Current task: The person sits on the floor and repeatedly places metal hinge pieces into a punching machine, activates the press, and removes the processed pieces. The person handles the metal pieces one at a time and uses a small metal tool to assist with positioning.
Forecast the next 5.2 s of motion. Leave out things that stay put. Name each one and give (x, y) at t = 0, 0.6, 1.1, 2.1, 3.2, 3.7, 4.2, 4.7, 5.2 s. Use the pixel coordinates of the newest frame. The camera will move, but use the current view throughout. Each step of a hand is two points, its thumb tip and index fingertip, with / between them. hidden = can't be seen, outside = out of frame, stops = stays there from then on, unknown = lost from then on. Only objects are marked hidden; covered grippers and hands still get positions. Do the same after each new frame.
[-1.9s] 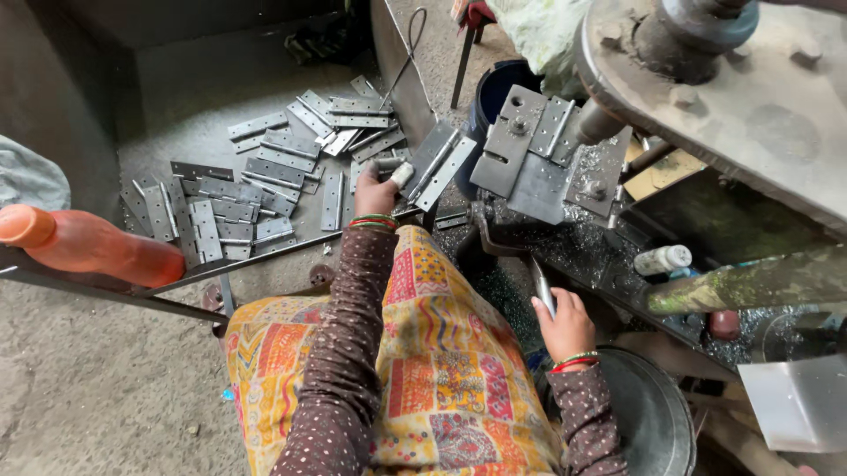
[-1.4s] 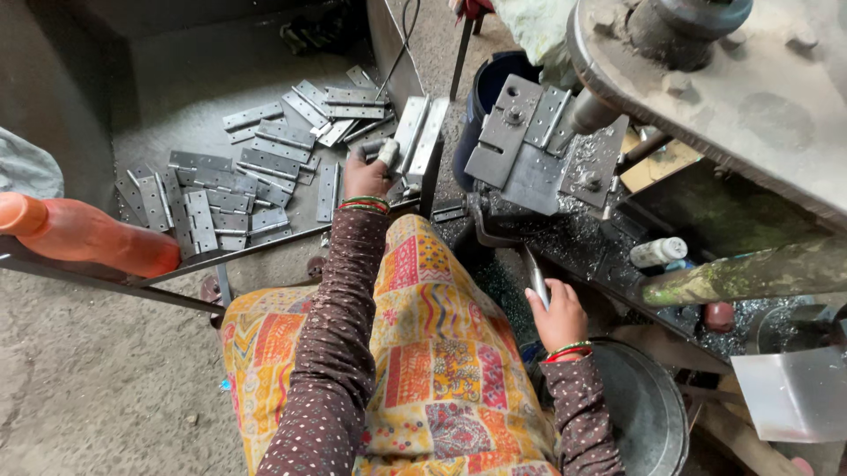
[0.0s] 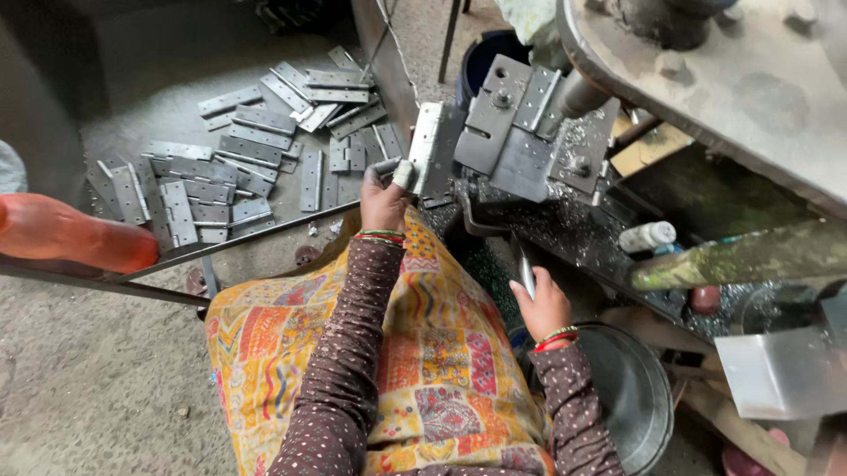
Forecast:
metal press lever handle: (524, 267) (519, 267) (520, 268) (516, 267) (506, 279) (500, 276) (507, 278) (513, 270) (512, 268)
steel butt hinge: (540, 100) (540, 100) (540, 100) (539, 99) (550, 83) hidden hidden hidden hidden
steel butt hinge: (434, 148) (525, 174) (521, 178) (528, 158) (535, 149) (531, 129) (543, 119) (543, 107) (539, 112)
left hand: (406, 171)/(397, 164) (505, 214)/(506, 168) (511, 214)/(520, 197) (519, 191)/(512, 170) (515, 191)/(515, 172) (514, 170)/(514, 154) (525, 159)/(525, 148) (519, 141)/(524, 137) (517, 155)/(514, 158)
right hand: (514, 286)/(532, 276) (509, 290)/(533, 278) (511, 289)/(536, 276) (504, 288)/(534, 279) (494, 296)/(515, 286) (492, 294)/(509, 291) (497, 297)/(518, 293) (503, 296)/(527, 293) (511, 293)/(529, 288)

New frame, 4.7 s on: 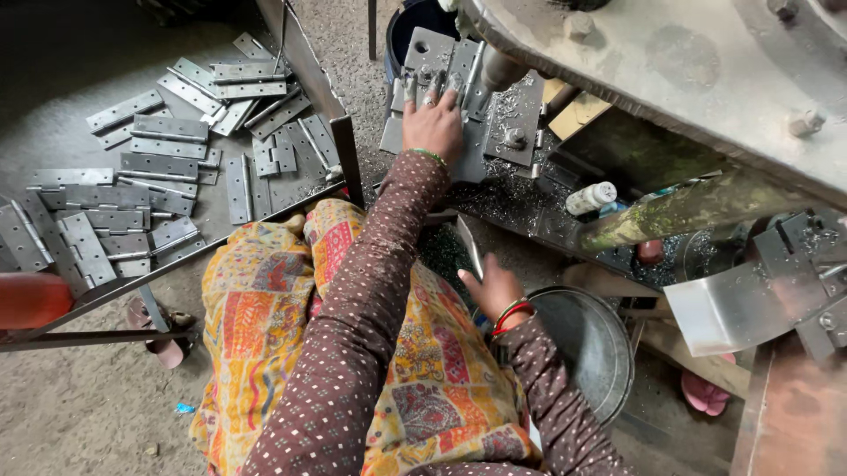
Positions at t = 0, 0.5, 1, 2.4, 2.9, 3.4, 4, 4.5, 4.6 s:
metal press lever handle: (470, 247) (467, 246) (473, 251) (471, 241) (470, 259) (463, 263) (464, 263) stops
steel butt hinge: (471, 77) (468, 83) (471, 176) (465, 130) (463, 132) (462, 115) (471, 97) (474, 78) (471, 69)
left hand: (452, 116)/(458, 110) (452, 131)/(451, 134) (446, 183)/(445, 169) (460, 175)/(451, 155) (450, 170)/(448, 157) (451, 162)/(449, 148) (457, 146)/(457, 130) (458, 120)/(461, 119) (458, 120)/(459, 118)
right hand: (463, 276)/(486, 268) (470, 271)/(487, 263) (490, 252)/(499, 245) (467, 266)/(488, 255) (466, 282)/(488, 271) (456, 282)/(474, 272) (457, 284)/(471, 282) stops

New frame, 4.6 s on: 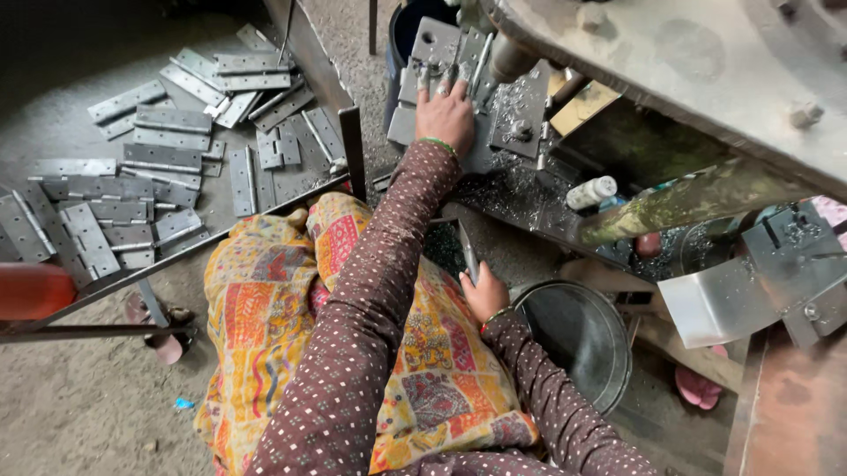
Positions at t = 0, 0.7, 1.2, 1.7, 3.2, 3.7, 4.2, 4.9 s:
metal press lever handle: (468, 253) (466, 254) (478, 231) (481, 224) (477, 242) (463, 271) (463, 271) (466, 255)
steel butt hinge: (253, 71) (253, 71) (253, 71) (280, 70) (451, 132) (469, 142) (467, 132) (474, 122)
left hand: (465, 115)/(466, 114) (469, 116)/(469, 118) (293, 123)/(251, 90) (283, 95)/(268, 62) (441, 175)/(429, 129) (458, 177)/(453, 158) (454, 161)/(454, 139) (463, 159)/(459, 143)
right hand: (459, 275)/(471, 274) (459, 272)/(473, 269) (488, 249)/(497, 241) (493, 246)/(499, 245) (469, 265)/(492, 248) (518, 382)/(514, 317) (437, 372)/(413, 309) (462, 273)/(478, 266)

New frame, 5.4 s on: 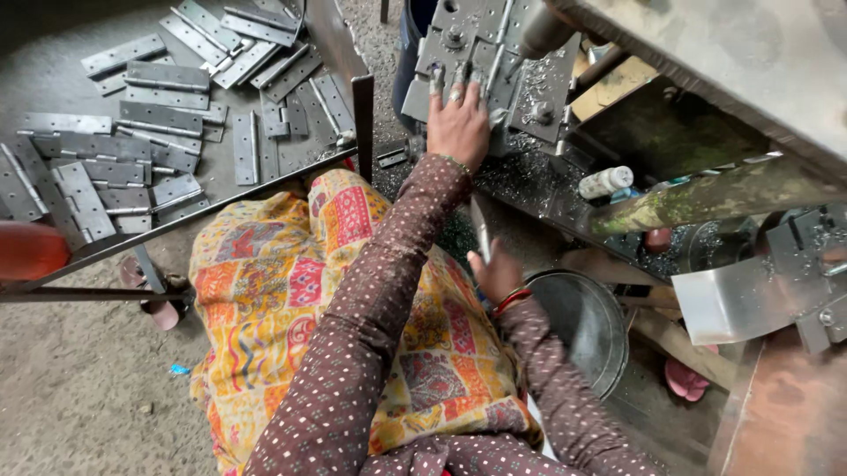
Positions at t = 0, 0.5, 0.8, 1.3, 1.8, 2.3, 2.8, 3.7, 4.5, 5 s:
metal press lever handle: (480, 230) (483, 218) (465, 239) (473, 237) (480, 229) (478, 231) (484, 222) (486, 223) (477, 232) (479, 224)
steel butt hinge: (494, 75) (484, 79) (485, 82) (495, 62) (495, 45) (496, 53) (498, 146) (488, 115) (486, 112) (478, 126)
left hand: (478, 117)/(477, 100) (471, 123)/(466, 111) (474, 124)/(466, 113) (477, 110)/(476, 96) (477, 95)/(478, 88) (476, 100)/(475, 99) (475, 159)/(474, 149) (478, 150)/(469, 128) (476, 128)/(472, 110) (464, 174)/(457, 147)
right hand: (470, 254)/(492, 248) (471, 250)/(497, 241) (459, 256)/(476, 249) (466, 257)/(485, 253) (472, 258)/(492, 255) (472, 257)/(497, 244) (496, 232)/(511, 219) (490, 240)/(504, 226) (468, 256)/(489, 249) (468, 254)/(497, 246)

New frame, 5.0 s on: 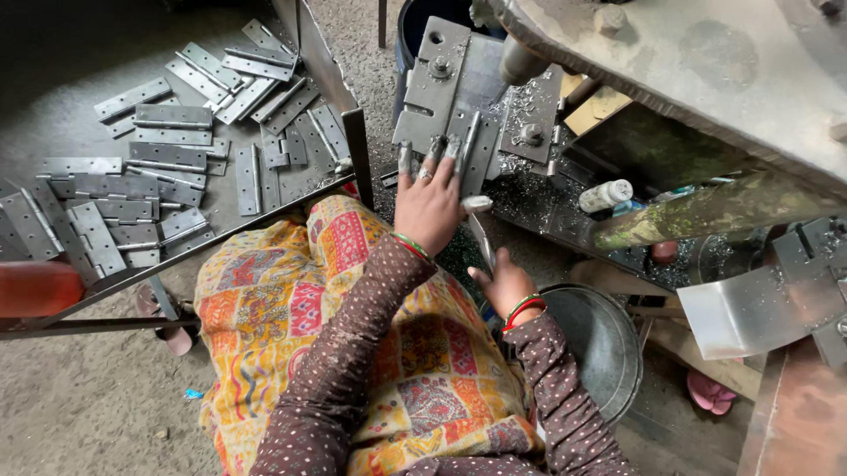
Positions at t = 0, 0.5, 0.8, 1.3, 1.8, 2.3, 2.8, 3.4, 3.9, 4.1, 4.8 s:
steel butt hinge: (470, 148) (478, 129) (478, 133) (476, 117) (481, 126) (480, 107) (489, 85) (488, 71) (481, 51) stops
left hand: (461, 194)/(453, 167) (456, 176)/(457, 153) (458, 174)/(459, 149) (455, 163)/(458, 143) (462, 174)/(464, 160) (467, 151)/(465, 138) (475, 135)/(471, 128) (467, 120)/(470, 116) (406, 155)/(407, 129) (296, 165)/(269, 151) (293, 141)/(252, 117)

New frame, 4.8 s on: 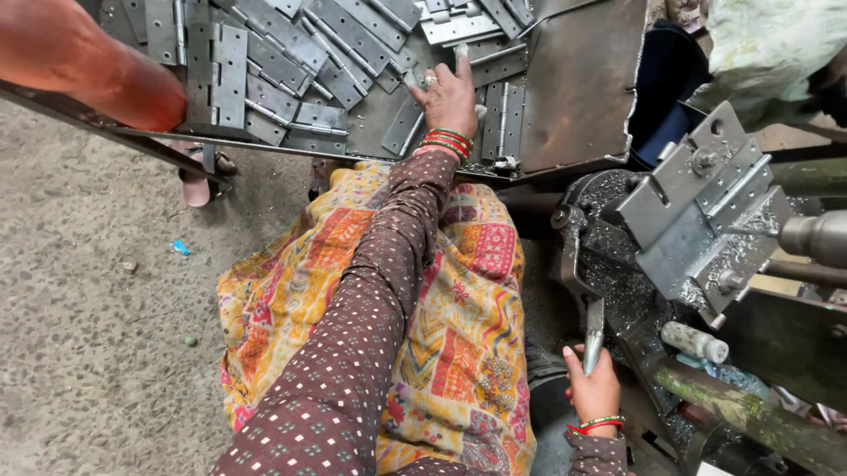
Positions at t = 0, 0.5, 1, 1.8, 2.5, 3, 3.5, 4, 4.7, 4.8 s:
metal press lever handle: (593, 336) (587, 336) (589, 336) (586, 333) (589, 325) (580, 322) (579, 324) (571, 320) (555, 309) (539, 312)
steel butt hinge: hidden hidden hidden (425, 74) (439, 84) (675, 174) (672, 240) (684, 247) (676, 241) (680, 241)
left hand: (472, 108)/(459, 57) (477, 102)/(464, 44) (490, 92)/(461, 56) (438, 106)/(410, 60) (443, 83)/(418, 74) (633, 203)/(655, 189) (646, 260)/(657, 220) (649, 281)/(662, 257) (639, 272)/(647, 254) (640, 270)/(647, 253)
right hand: (565, 350)/(575, 350) (560, 350)/(570, 352) (561, 348)/(571, 349) (559, 346)/(569, 346) (561, 336)/(574, 338) (558, 339)/(581, 345) (558, 343)/(583, 347) (550, 339)/(572, 344) (532, 327)/(554, 329) (522, 324)/(541, 325)

